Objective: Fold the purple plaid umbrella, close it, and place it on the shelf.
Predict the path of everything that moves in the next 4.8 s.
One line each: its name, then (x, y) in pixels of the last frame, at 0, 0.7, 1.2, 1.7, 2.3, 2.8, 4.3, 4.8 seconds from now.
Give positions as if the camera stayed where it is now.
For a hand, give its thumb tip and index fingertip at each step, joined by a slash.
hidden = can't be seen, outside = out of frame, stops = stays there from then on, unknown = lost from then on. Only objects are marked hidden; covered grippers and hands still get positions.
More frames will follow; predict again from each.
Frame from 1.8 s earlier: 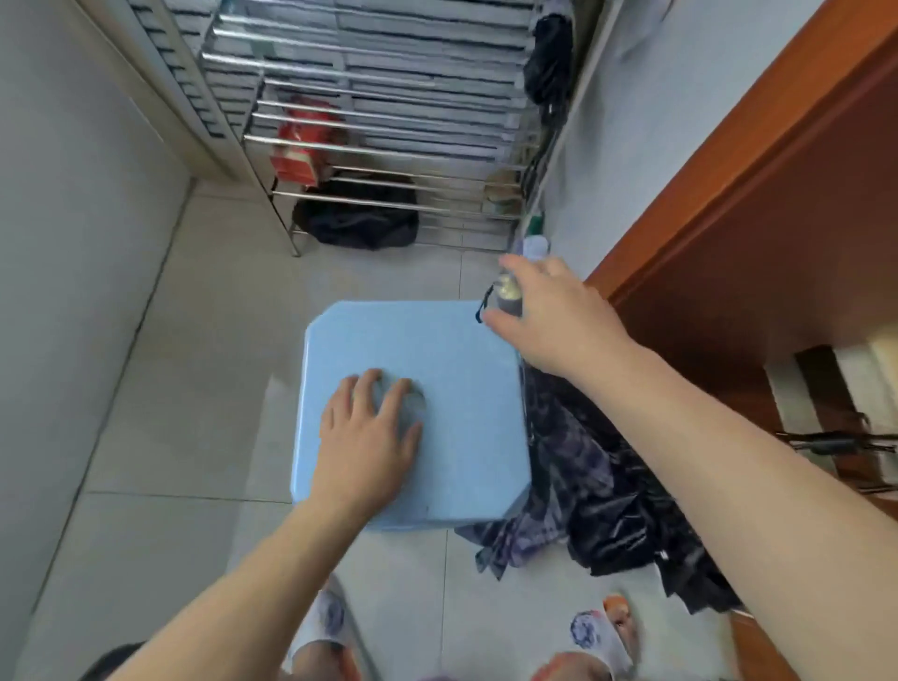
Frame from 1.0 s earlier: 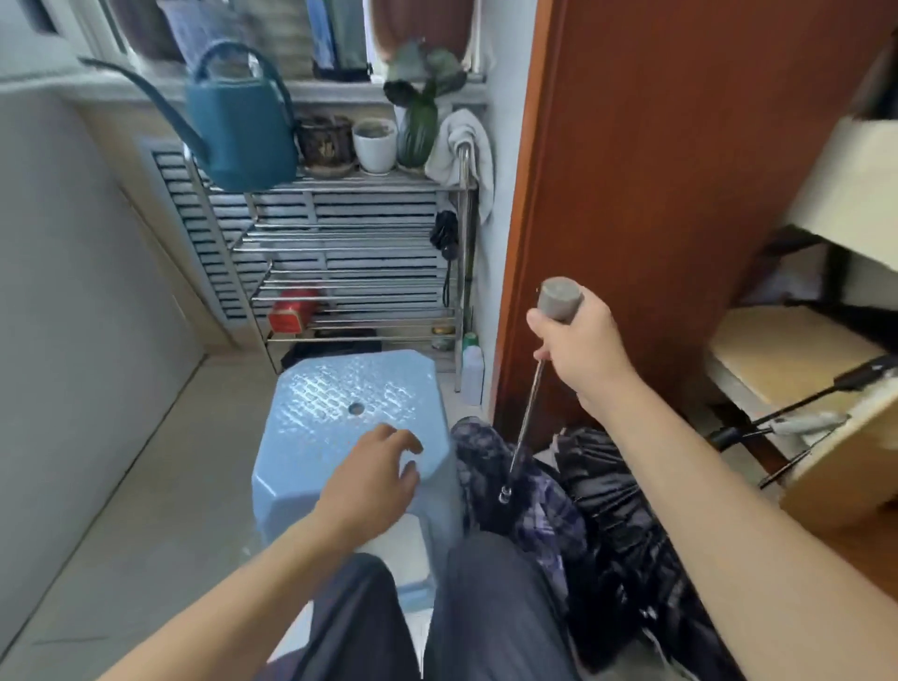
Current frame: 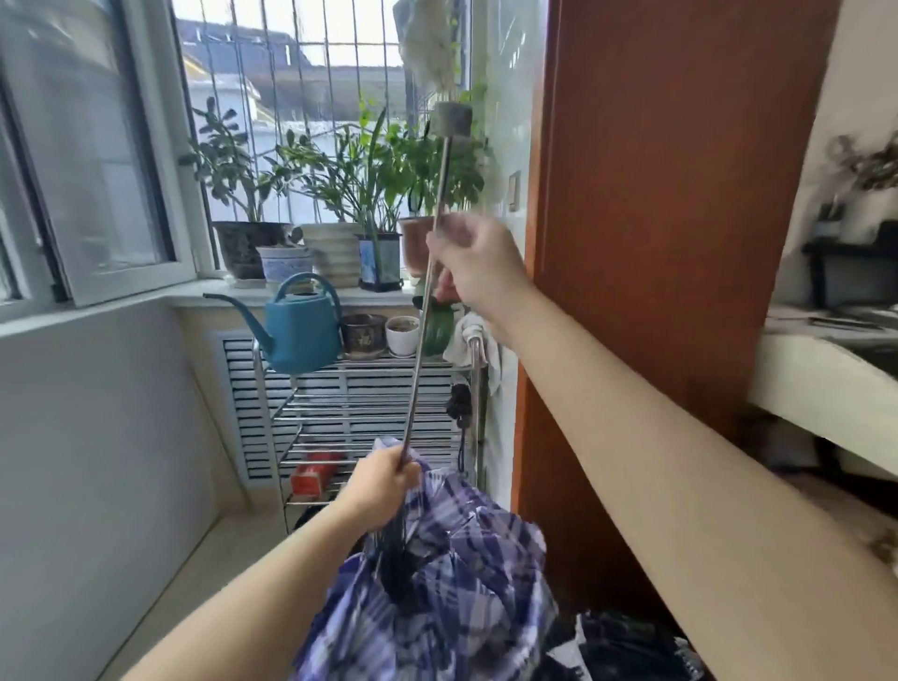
purple plaid umbrella: (414, 548) (335, 569) (340, 540) (349, 548) (359, 544) (364, 545) (351, 544) (340, 556)
left hand: (414, 464)/(418, 479) (338, 461)/(334, 447) (326, 438)/(343, 460) (319, 479)/(330, 480) (354, 485)/(339, 502) (360, 478)/(352, 491) (339, 495)/(341, 501) (315, 498)/(317, 501)
right hand: (437, 234)/(438, 226) (370, 496)/(378, 477) (340, 501)/(333, 481) (353, 485)/(362, 492) (376, 501)/(366, 492) (370, 508)/(356, 494) (408, 492)/(399, 478) (419, 548)/(427, 553)

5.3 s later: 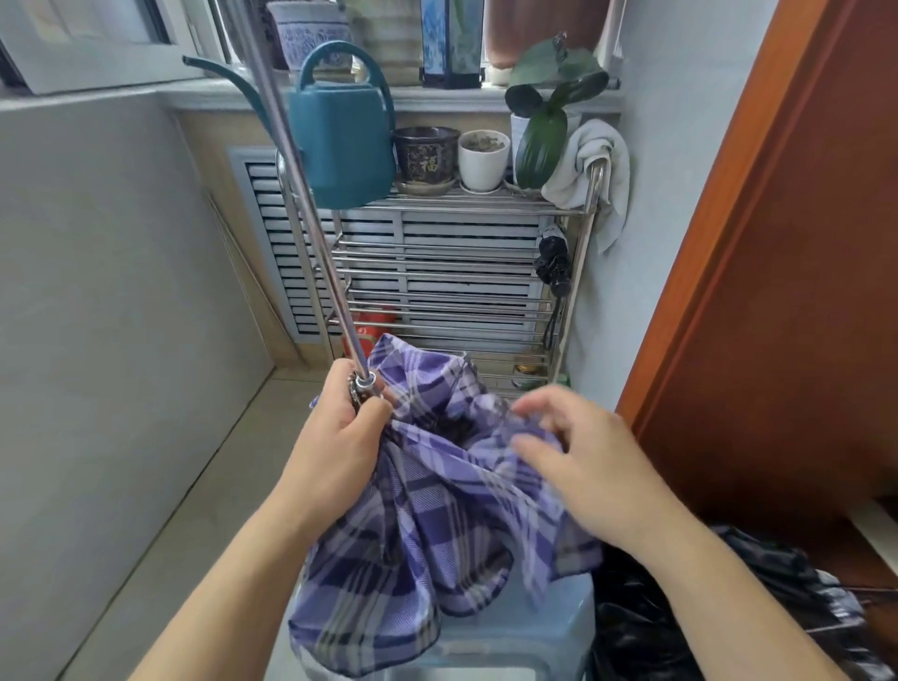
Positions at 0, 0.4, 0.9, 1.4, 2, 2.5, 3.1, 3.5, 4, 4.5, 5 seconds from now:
purple plaid umbrella: (428, 484) (439, 493) (449, 515) (447, 530) (451, 547) (430, 538) (422, 514) (288, 521) outside (340, 644) (447, 612)
left hand: (384, 396)/(382, 395) (397, 409)/(399, 402) (444, 408)/(432, 400) (454, 430)/(444, 433) (478, 440)/(460, 431) (449, 429)/(443, 418) (426, 376)/(413, 432) (360, 420)/(329, 457) (315, 598)/(298, 621) (473, 525)/(435, 428) (549, 476)/(508, 393)
right hand: (507, 431)/(509, 406) (510, 437)/(485, 409) (463, 429)/(466, 413) (499, 411)/(488, 386) (457, 450)/(454, 450) (488, 458)/(481, 428) (537, 403)/(528, 398) (596, 245)/(649, 197) (699, 431)/(710, 392) (605, 540)/(573, 448) (596, 523)/(560, 428)

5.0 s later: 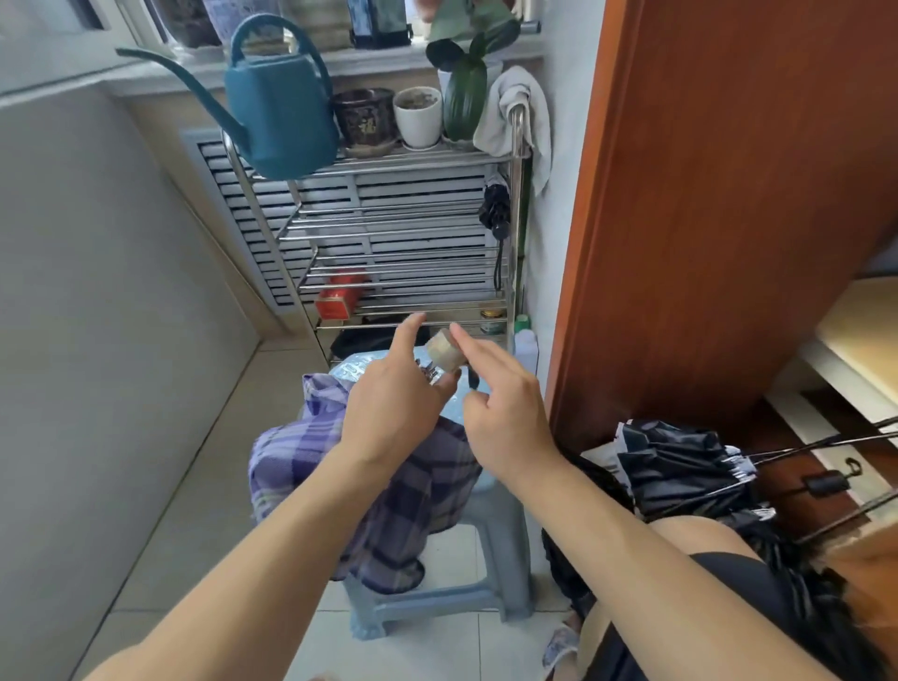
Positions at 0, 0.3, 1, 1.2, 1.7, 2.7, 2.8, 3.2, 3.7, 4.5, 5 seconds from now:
purple plaid umbrella: (376, 463) (430, 399) (436, 397) (437, 395) (441, 398) (420, 379) (388, 328) (409, 400) (405, 392) (380, 394) (371, 396)
left hand: (451, 367)/(417, 308) (440, 299)/(417, 257) (444, 308)/(391, 248) (442, 306)/(386, 248) (448, 315)/(382, 249) (366, 298)/(363, 264) (265, 269)/(276, 256) (281, 357)/(314, 400) (362, 407)/(356, 427) (322, 353)/(323, 359) (335, 416)/(350, 392)
right hand: (480, 391)/(452, 327) (390, 268)/(391, 250) (409, 276)/(402, 278) (409, 275)/(399, 279) (407, 284)/(402, 281) (401, 255)/(431, 271) (426, 213)/(433, 228) (470, 385)/(488, 407) (459, 414)/(454, 431) (427, 377)/(426, 380) (417, 402)/(410, 372)

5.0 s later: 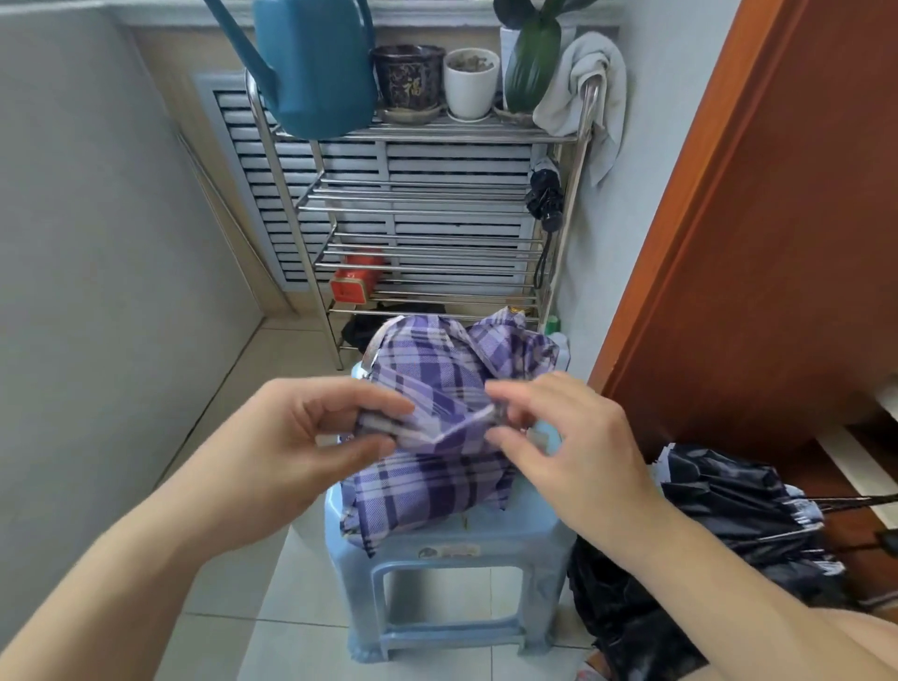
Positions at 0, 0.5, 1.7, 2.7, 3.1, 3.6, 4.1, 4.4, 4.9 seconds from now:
purple plaid umbrella: (438, 418) (426, 418) (430, 424) (432, 425) (426, 430) (447, 428) (484, 440) (488, 451) (440, 413)
left hand: (394, 445)/(418, 415) (363, 462)/(378, 438) (372, 464)/(365, 468) (380, 425)/(376, 418) (388, 393)/(357, 329) (381, 407)/(384, 410) (396, 408)/(401, 374) (416, 438)/(428, 412) (330, 430)/(361, 419)
right hand: (489, 428)/(485, 389) (471, 468)/(467, 398) (485, 445)/(492, 449) (457, 336)/(460, 362) (491, 363)/(508, 311) (562, 326)/(563, 321) (561, 323)/(553, 315) (590, 329)/(583, 338) (564, 512)/(536, 503)

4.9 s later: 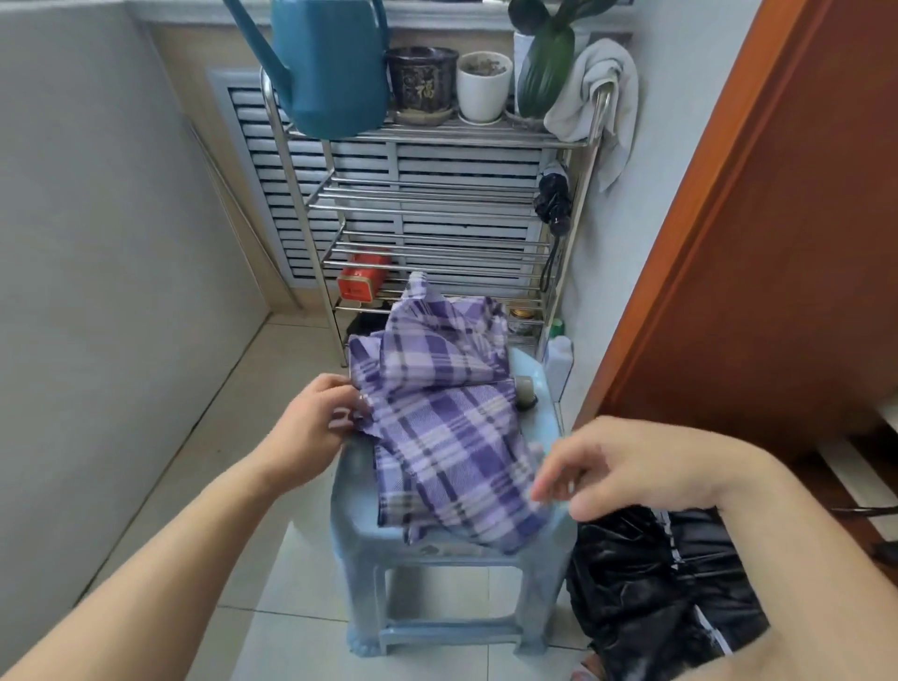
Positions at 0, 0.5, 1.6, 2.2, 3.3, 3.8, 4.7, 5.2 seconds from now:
purple plaid umbrella: (446, 414) (433, 405) (433, 410) (434, 405) (460, 440) (469, 444) (472, 444) (457, 444)
left hand: (337, 428)/(367, 418) (413, 453)/(394, 488) (337, 383)/(339, 377) (328, 403)/(361, 401) (491, 389)/(501, 356) (429, 354)/(440, 365) (442, 351)/(466, 336) (362, 326)/(379, 332)
right hand: (566, 515)/(539, 505) (487, 440)/(496, 447) (502, 367)/(501, 357) (472, 366)/(488, 377) (518, 394)/(497, 346) (523, 410)/(542, 381) (538, 403)/(549, 347) (522, 446)/(528, 453)

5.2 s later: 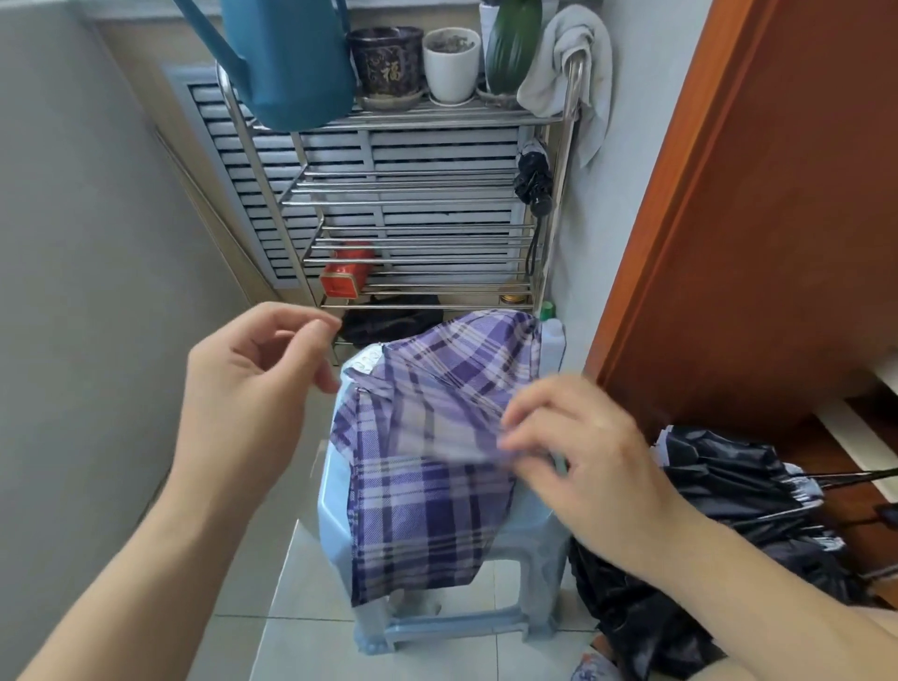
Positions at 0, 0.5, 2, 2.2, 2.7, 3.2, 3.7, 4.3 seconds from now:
purple plaid umbrella: (435, 442) (440, 439) (443, 454) (447, 454) (450, 456) (444, 455) (439, 457) (430, 461)
left hand: (324, 326)/(340, 331) (347, 389)/(364, 394) (423, 427)/(411, 438) (408, 366)/(369, 319) (399, 391)/(403, 338) (403, 381)/(414, 346) (413, 406)/(428, 376) (324, 411)/(330, 435)
right hand: (503, 440)/(509, 447) (549, 401)/(568, 426) (512, 399)/(513, 420) (518, 383)/(502, 338) (489, 403)/(484, 383) (496, 391)/(508, 348) (508, 408)/(511, 380) (531, 444)/(536, 467)

